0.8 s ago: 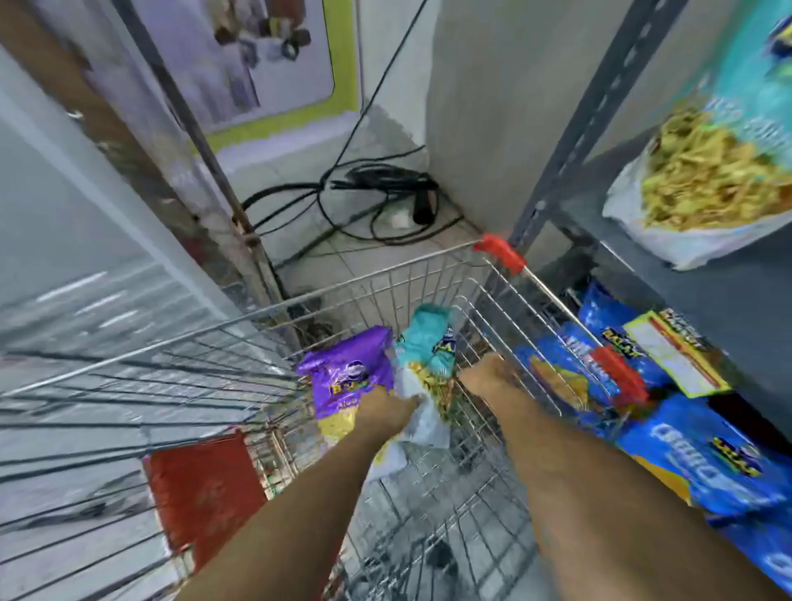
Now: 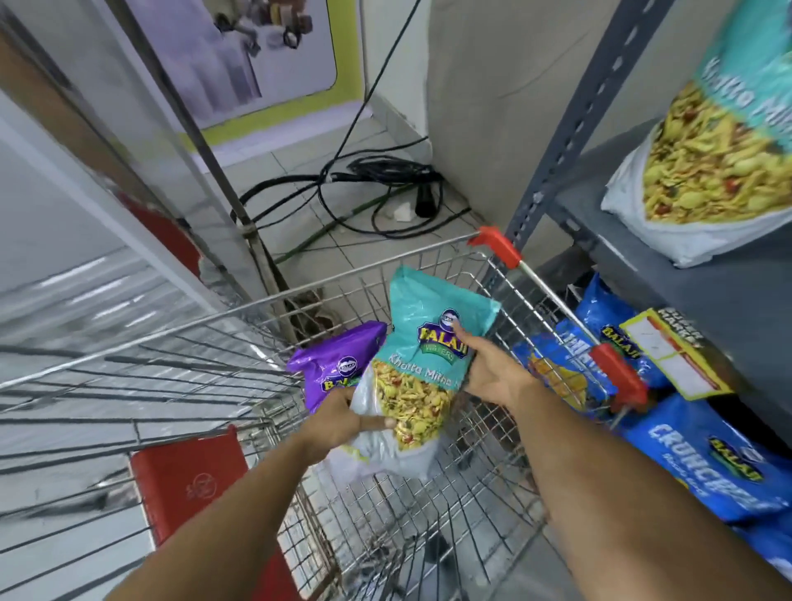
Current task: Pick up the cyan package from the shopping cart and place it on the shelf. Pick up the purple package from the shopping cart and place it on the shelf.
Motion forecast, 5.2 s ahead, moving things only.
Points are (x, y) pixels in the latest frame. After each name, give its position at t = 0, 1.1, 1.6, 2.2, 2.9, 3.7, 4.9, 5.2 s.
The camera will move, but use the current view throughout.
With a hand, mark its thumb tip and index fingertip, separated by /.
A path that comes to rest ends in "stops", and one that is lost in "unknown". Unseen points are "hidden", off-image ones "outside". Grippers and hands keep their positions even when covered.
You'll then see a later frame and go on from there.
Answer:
cyan Balaji snack package: (421, 369) outside outside outside stops
purple Balaji Aloo Sev package: (340, 382) (340, 382) (340, 382) (340, 382) (352, 401) (391, 337) hidden outside
left hand: (391, 425)/(378, 414) outside outside (696, 341)/(717, 325) (338, 431)/(317, 439) (394, 460)/(365, 403) outside outside
right hand: (445, 326)/(434, 334) outside outside outside (363, 378)/(395, 367) (390, 307)/(393, 298) unknown

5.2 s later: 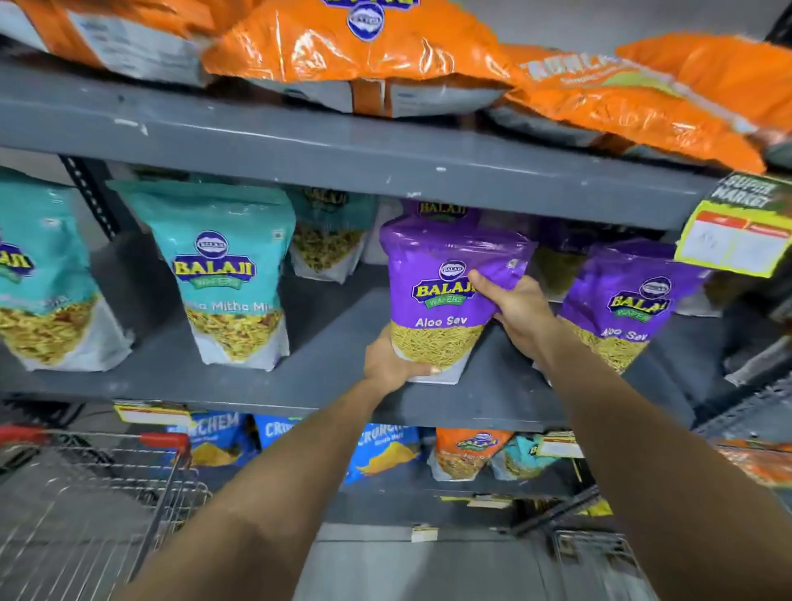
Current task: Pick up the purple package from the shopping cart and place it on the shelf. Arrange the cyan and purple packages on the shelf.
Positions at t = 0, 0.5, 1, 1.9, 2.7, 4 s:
purple Balaji Aloo Sev package: (444, 304) (446, 293) (437, 293) (431, 287) (431, 287) (443, 291)
left hand: (442, 369)/(411, 330) (406, 220)/(404, 215) (415, 370)/(406, 333) (230, 356)/(207, 311) (178, 237)/(171, 229) (421, 365)/(400, 327)
right hand: (466, 272)/(468, 274) (505, 237)/(505, 229) (440, 363)/(452, 331) (223, 250)/(250, 235) (239, 242)/(262, 228) (439, 370)/(478, 331)

